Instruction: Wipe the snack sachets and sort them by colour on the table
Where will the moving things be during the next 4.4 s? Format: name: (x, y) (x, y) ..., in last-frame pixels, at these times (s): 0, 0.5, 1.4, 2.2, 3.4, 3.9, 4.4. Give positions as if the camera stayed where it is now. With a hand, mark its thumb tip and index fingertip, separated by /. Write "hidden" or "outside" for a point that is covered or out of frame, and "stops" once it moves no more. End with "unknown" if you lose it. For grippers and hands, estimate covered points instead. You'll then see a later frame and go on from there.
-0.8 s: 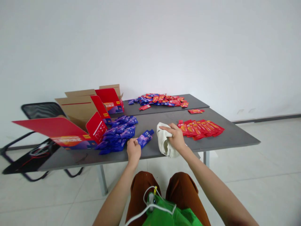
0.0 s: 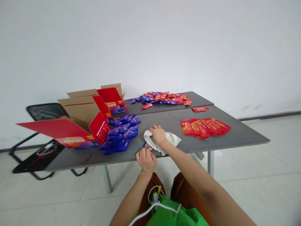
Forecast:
white cloth: (162, 140) (164, 142) (170, 135) (172, 136) (169, 139) (170, 139) (168, 126)
blue snack sachet: (145, 146) (146, 144) (153, 139) hidden hidden hidden hidden
red snack sachet: (147, 106) (147, 106) (147, 106) (147, 106) (148, 106) (156, 108) (158, 131)
left hand: (151, 153)/(153, 149) (151, 152)/(152, 150) (157, 144)/(149, 141) (114, 121)/(114, 123) (145, 105)/(142, 105) (153, 111)/(152, 110) (155, 125)/(157, 126)
right hand: (152, 132)/(151, 133) (155, 134)/(153, 134) (165, 127)/(163, 125) (165, 128)/(165, 127) (165, 133)/(161, 129) (165, 132)/(161, 128) (172, 119)/(165, 109)

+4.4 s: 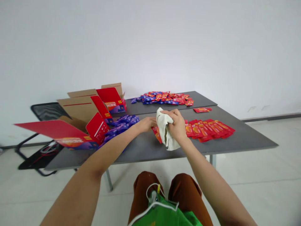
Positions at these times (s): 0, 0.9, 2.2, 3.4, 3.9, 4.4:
white cloth: (166, 129) (177, 148) (167, 142) (170, 140) (158, 149) (159, 152)
red snack sachet: (157, 134) (156, 138) hidden (151, 137) (152, 136) (153, 136)
left hand: (153, 127)/(156, 128) (161, 148)/(159, 146) (155, 153)/(158, 152) (151, 144)/(152, 141) (150, 143)/(151, 142) (147, 143)/(150, 139)
right hand: (171, 122)/(163, 111) (172, 143)/(162, 141) (156, 141)/(150, 142) (179, 132)/(171, 124) (152, 140)/(150, 133) (151, 145)/(147, 145)

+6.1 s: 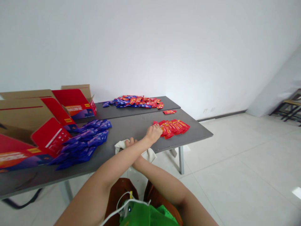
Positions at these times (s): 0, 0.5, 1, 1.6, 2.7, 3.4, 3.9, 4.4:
white cloth: (134, 152) (134, 154) (133, 156) (145, 148) (146, 144) (147, 136) (136, 140) (138, 146)
blue snack sachet: hidden hidden hidden hidden (127, 125) (130, 142) (126, 149) (124, 138)

